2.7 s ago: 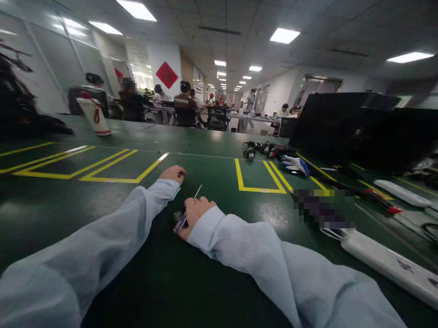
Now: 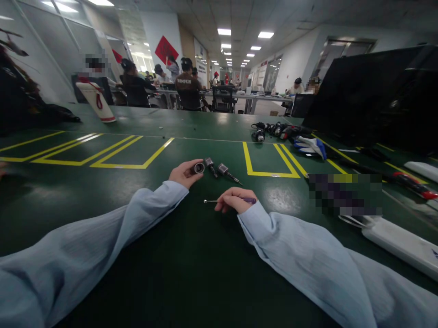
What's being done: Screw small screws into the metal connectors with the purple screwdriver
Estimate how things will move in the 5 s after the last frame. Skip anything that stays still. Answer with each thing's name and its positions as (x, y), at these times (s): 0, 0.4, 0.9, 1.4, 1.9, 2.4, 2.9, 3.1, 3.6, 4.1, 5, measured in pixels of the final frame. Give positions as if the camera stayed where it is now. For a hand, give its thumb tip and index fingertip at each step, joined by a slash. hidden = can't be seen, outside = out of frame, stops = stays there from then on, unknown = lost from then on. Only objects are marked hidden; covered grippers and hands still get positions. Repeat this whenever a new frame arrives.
purple screwdriver: (236, 200) (220, 170) (218, 171) (216, 174) (214, 174) (216, 174) stops
left hand: (204, 175)/(202, 160) (207, 167)/(203, 155) (205, 165)/(204, 157) (199, 165)/(204, 160) (200, 166)/(203, 161) (202, 169)/(203, 161) (201, 169)/(203, 160) (201, 169)/(202, 159) (199, 168)/(202, 159) (201, 167)/(202, 159) (204, 170)/(204, 161)
right hand: (223, 196)/(218, 203) (212, 166)/(213, 167) (208, 169)/(210, 169) (206, 172)/(207, 171) (206, 172)/(207, 173) (206, 172)/(207, 174) (208, 167)/(210, 171) stops

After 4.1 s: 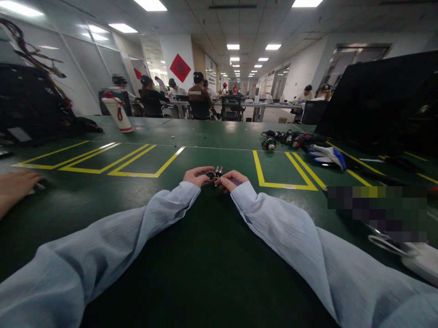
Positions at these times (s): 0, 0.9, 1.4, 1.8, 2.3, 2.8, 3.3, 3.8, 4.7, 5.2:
left hand: (212, 178)/(214, 168) (215, 180)/(216, 171) (217, 182)/(216, 171) (214, 182)/(216, 171) (215, 185)/(214, 172) (213, 184)/(210, 175) (212, 186)/(209, 182) (211, 185)/(209, 182) (211, 187)/(213, 185) (210, 187)/(212, 185)
right hand: (220, 178)/(221, 181) (220, 178)/(222, 181) (220, 181)/(220, 184) (222, 177)/(222, 181) (220, 179)/(221, 183) (217, 182)/(218, 185) (215, 186)/(215, 189) (215, 185)/(215, 188) (219, 180)/(220, 184) (218, 183)/(219, 187)

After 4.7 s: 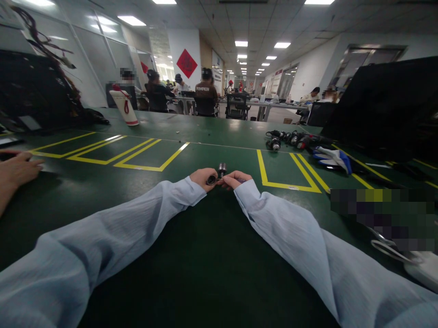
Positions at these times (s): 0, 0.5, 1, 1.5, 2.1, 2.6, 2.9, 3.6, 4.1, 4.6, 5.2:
right hand: (223, 177)/(223, 181) (222, 179)/(223, 183) (222, 178)/(223, 183) (221, 179)/(222, 182) (221, 178)/(222, 181) (221, 178)/(223, 182) (221, 179)/(222, 183) (216, 186)/(215, 188) (216, 187)/(214, 189) (223, 178)/(224, 182) (220, 181)/(221, 185)

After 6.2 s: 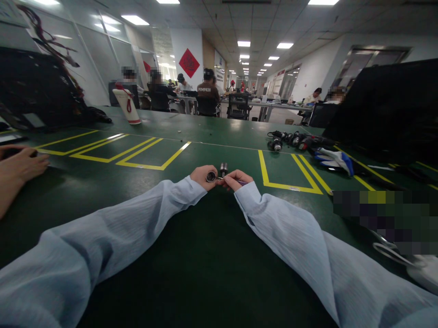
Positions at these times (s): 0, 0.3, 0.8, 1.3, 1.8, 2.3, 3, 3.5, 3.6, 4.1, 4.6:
purple screwdriver: (234, 180) (239, 175) (225, 190) (227, 185) (272, 149) (281, 161) (277, 165) (242, 195) (242, 196) (241, 191) (241, 193)
metal connector: (211, 176) (209, 170) (215, 183) (218, 187) (261, 148) (274, 165) (274, 167) stops
metal connector: (224, 169) (224, 169) (224, 169) (224, 169) (224, 169) (223, 168) (217, 178) (216, 185) (218, 188) stops
left hand: (219, 182)/(215, 179) (215, 173)/(215, 174) (219, 172)/(222, 173) (219, 172)/(227, 171) (215, 165)/(215, 158) (233, 167)/(221, 168) (223, 187)/(216, 173) (224, 191)/(218, 188) (223, 192)/(219, 190) stops
right hand: (225, 177)/(225, 181) (233, 173)/(232, 175) (215, 190)/(210, 182) (217, 189)/(213, 179) (258, 154)/(260, 144) (273, 169)/(274, 161) (270, 155)/(266, 155) (233, 188)/(224, 192) (232, 190)/(224, 193) (235, 190)/(232, 191) (233, 190)/(228, 193)

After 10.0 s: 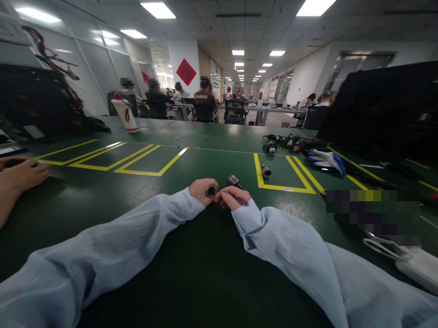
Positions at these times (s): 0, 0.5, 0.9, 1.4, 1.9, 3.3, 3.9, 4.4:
purple screwdriver: (234, 198) (234, 197) (226, 205) (226, 209) (224, 211) (233, 200) (227, 197) (291, 161)
metal connector: (211, 190) (211, 190) (209, 187) (209, 188) (206, 186) (202, 184) (215, 195) (287, 158)
left hand: (215, 195)/(215, 193) (216, 196)/(215, 193) (216, 193)/(214, 190) (216, 194)/(213, 191) (221, 189)/(211, 189) (218, 187)/(210, 187) (218, 202)/(227, 180) (215, 185)/(212, 168)
right hand: (221, 194)/(216, 198) (222, 193)/(217, 200) (213, 202)/(209, 206) (214, 203)/(209, 208) (212, 206)/(209, 210) (222, 198)/(220, 201) (217, 201)/(221, 199) (283, 159)/(291, 157)

